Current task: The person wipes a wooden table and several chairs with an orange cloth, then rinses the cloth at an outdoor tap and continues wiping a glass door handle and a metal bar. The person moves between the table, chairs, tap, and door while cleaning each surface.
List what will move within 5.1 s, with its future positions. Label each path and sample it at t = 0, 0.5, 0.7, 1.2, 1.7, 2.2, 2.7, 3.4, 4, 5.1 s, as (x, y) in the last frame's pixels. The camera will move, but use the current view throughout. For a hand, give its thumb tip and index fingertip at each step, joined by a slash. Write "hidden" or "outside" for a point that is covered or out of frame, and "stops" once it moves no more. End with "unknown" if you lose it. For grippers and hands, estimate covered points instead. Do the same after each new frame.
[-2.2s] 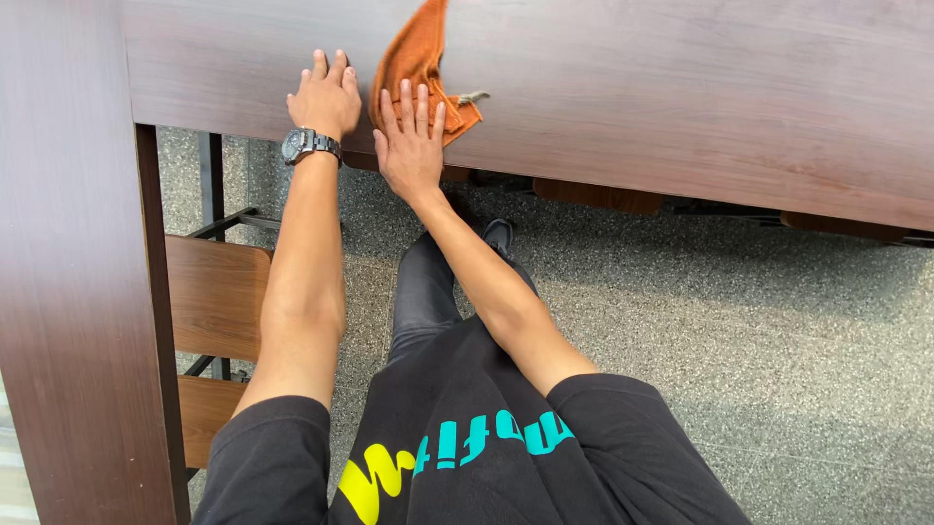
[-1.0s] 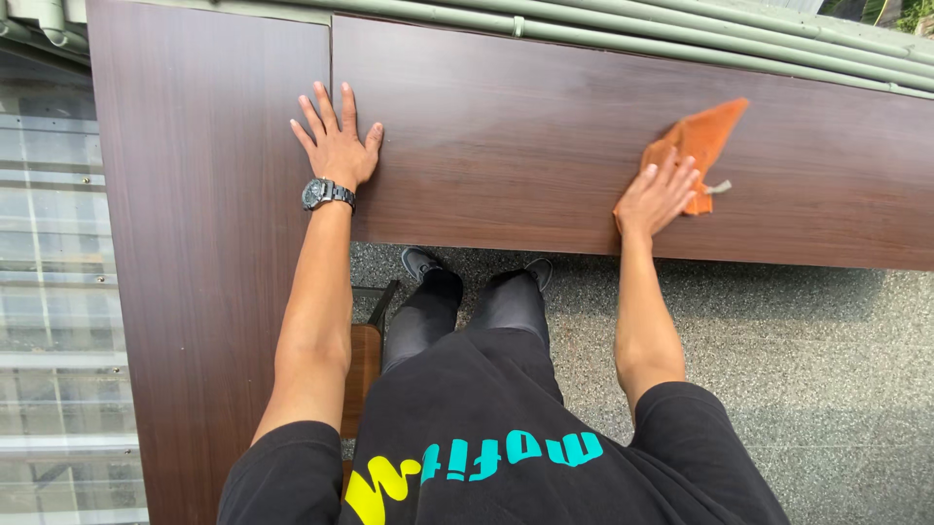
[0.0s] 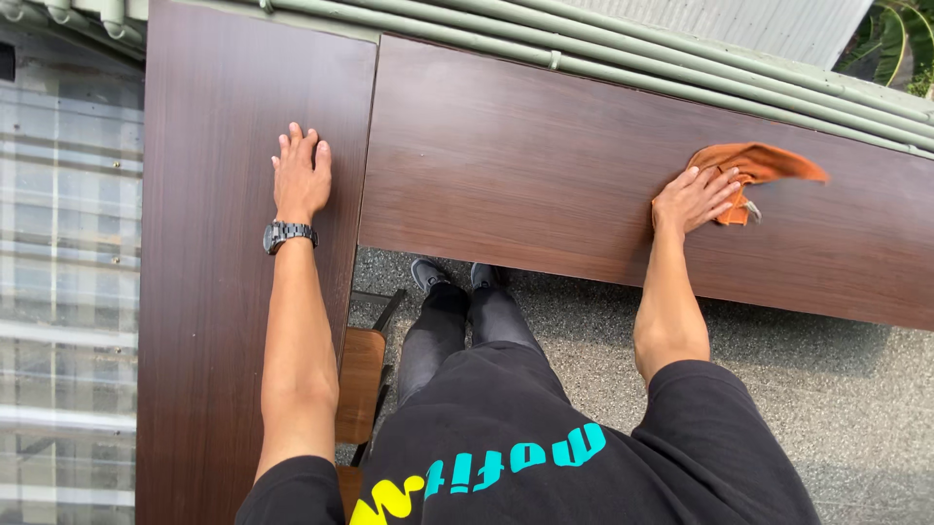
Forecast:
orange cloth: (741, 175) (349, 176) (439, 192) (321, 181) (274, 115) (230, 38) (181, 12) (268, 67) (205, 431) (273, 375)
left hand: (321, 145)/(310, 129) (309, 194)/(309, 177) (306, 202)/(299, 187) (299, 198)/(297, 195) (197, 158)/(166, 145) (130, 155)/(101, 142) (86, 176)/(59, 163) (144, 210)/(113, 201) (170, 362)/(148, 363) outside
right hand: (688, 161)/(712, 154) (362, 232)/(342, 203) (444, 236)/(430, 207) (341, 239)/(319, 213) (259, 180)/(248, 143) (208, 89)/(193, 53) (152, 46)/(136, 16) (243, 65)/(226, 24) (243, 415)/(203, 414) (312, 402)/(279, 381)

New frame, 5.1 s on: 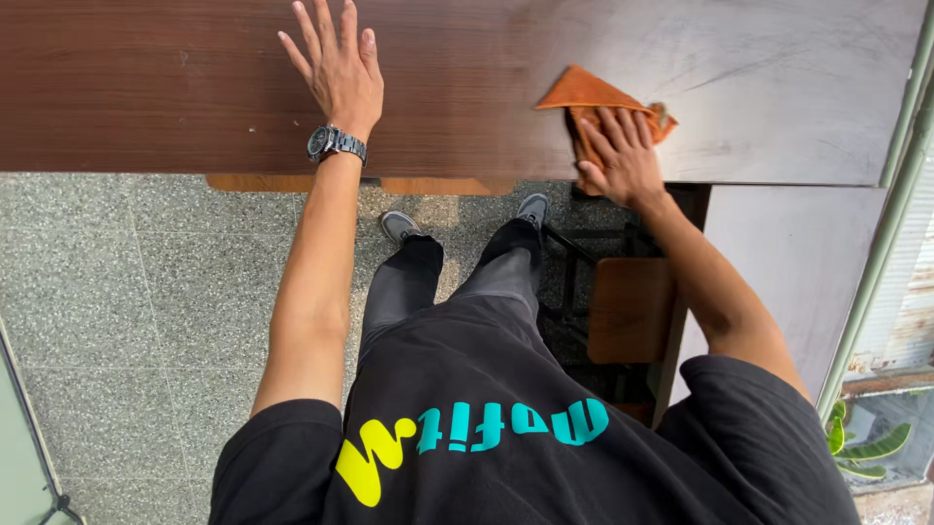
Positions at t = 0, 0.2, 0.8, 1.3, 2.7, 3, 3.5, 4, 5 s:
orange cloth: (604, 117) (563, 115) (296, 75) outside outside outside outside outside (93, 1)
left hand: (365, 35)/(348, 5) (237, 94)/(215, 73) (243, 87)/(219, 66) (383, 27)/outside outside outside outside (305, 19)/outside (100, 74)/(70, 25)
right hand: (573, 162)/(579, 118) (522, 152)/(537, 108) (281, 109)/(268, 64) outside outside outside outside (238, 28)/outside (84, 70)/(56, 18)

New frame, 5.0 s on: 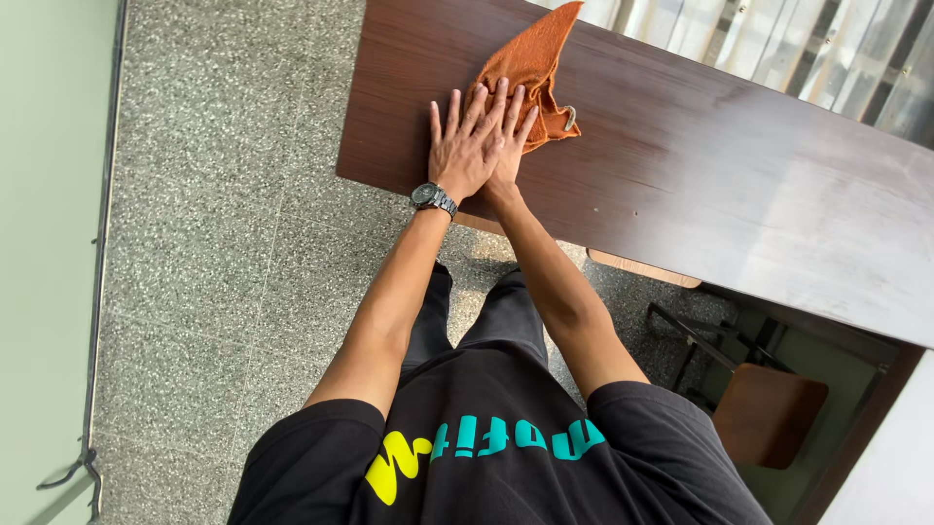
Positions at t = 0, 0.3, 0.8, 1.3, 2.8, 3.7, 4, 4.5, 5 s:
orange cloth: (528, 85) (386, 66) (510, 152) (761, 221) (497, 155) outside outside outside outside
left hand: (501, 138)/(502, 97) (375, 129)/(362, 89) (521, 202)/(511, 161) (750, 279)/(761, 239) (527, 214)/(535, 179) (916, 340)/outside outside outside outside
right hand: (467, 124)/(484, 85) (339, 127)/(342, 81) (482, 203)/(488, 164) (710, 261)/(734, 232) (478, 207)/(484, 172) (858, 307)/(907, 302) outside outside outside

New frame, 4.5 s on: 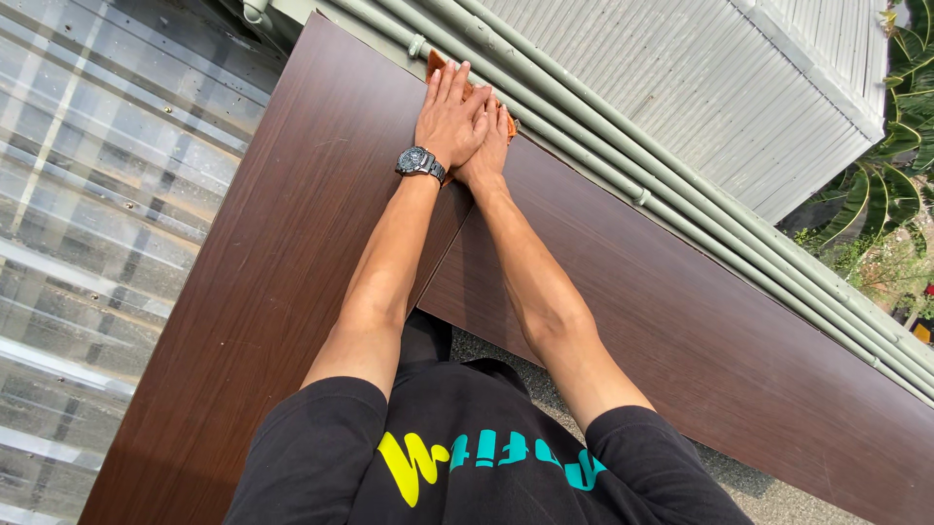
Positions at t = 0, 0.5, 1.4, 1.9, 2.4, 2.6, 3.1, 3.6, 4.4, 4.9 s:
orange cloth: (470, 93) (463, 125) (463, 236) (538, 137) (671, 222) (723, 261) (787, 320) (580, 214) (705, 307) (762, 363)
left hand: (481, 113)/(487, 82) (462, 174)/(468, 132) (482, 278)/(489, 244) (539, 184)/(551, 148) (670, 268)/(688, 240) (726, 301)/(744, 275) (772, 340)/(793, 317) (560, 258)/(582, 227) (688, 353)/(708, 328) (728, 399)/(753, 380)
right hand: (445, 133)/(466, 86) (430, 179)/(449, 136) (446, 281)/(464, 245) (499, 183)/(527, 147) (627, 265)/(664, 237) (681, 293)/(720, 270) (729, 319)/(776, 305) (519, 252)/(557, 221) (652, 346)/(692, 325) (693, 381)/(739, 371)

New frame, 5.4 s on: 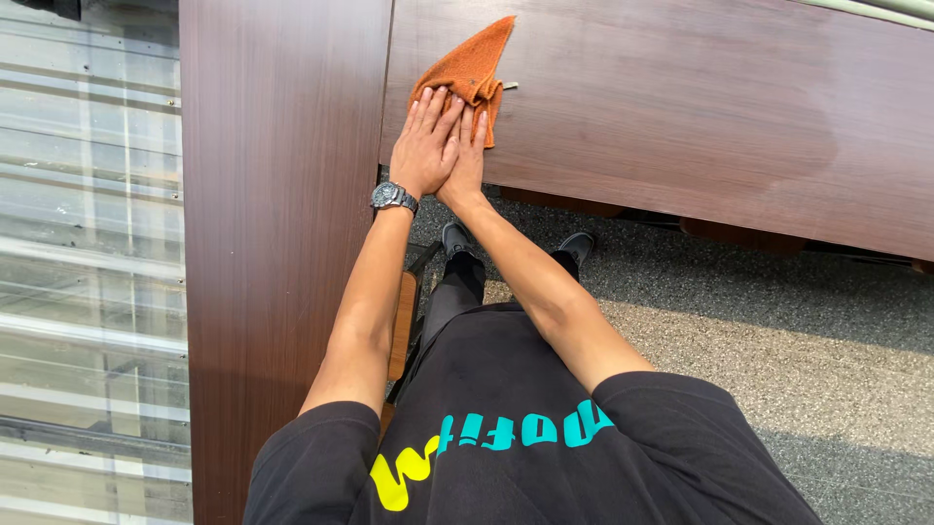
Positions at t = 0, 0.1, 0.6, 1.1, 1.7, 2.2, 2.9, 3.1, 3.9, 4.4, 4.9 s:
orange cloth: (467, 76) (413, 77) (555, 110) (852, 174) outside outside outside outside outside outside outside
left hand: (453, 137)/(458, 96) (410, 141)/(407, 100) (571, 169)/(574, 129) (846, 234)/(865, 193) outside outside outside outside outside outside outside
right hand: (421, 148)/(434, 99) (385, 154)/(389, 106) (541, 178)/(557, 137) (790, 230)/(840, 195) outside outside outside outside outside outside outside

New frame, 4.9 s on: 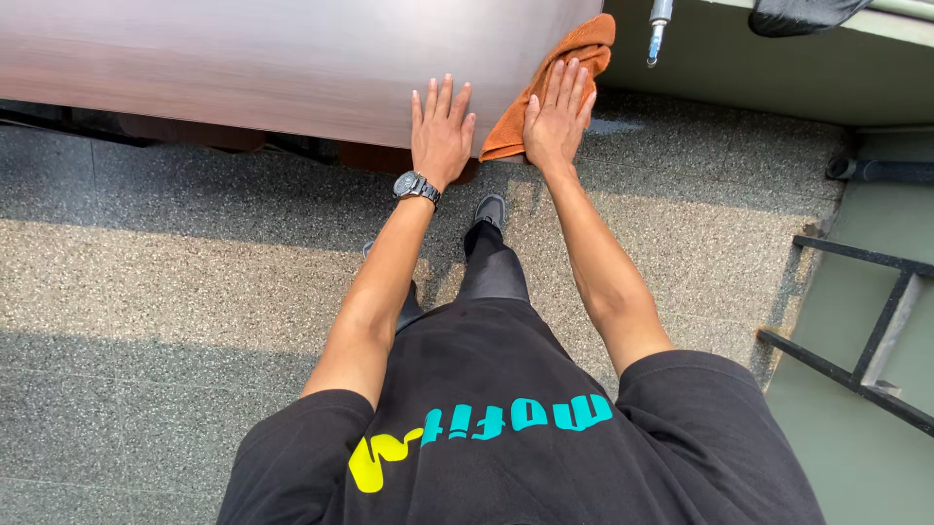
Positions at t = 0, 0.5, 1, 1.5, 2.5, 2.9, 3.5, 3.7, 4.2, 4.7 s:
orange cloth: (552, 85) (490, 218) (466, 175) (465, 195) (402, 154) (382, 221) (463, 172) (416, 223) (458, 192) (466, 189)
wooden stool: (376, 156) (376, 156) (403, 161) (400, 177) (402, 195) (407, 191) (409, 196) (412, 199) (406, 209) (405, 208)
left hand: (470, 117)/(465, 83) (370, 215)/(356, 200) (400, 160)/(399, 158) (397, 202)/(394, 199) (342, 259)/(345, 262) (329, 216)/(345, 211) (337, 211)/(346, 216) (343, 213)/(347, 219) (344, 214)/(339, 225) (343, 211)/(336, 224)
right hand: (533, 99)/(562, 63) (502, 203)/(496, 192) (449, 178)/(458, 164) (444, 221)/(454, 205) (368, 146)/(372, 130) (383, 252)/(373, 233) (445, 174)/(455, 155) (404, 246)/(400, 224) (434, 218)/(444, 197) (447, 181)/(457, 171)

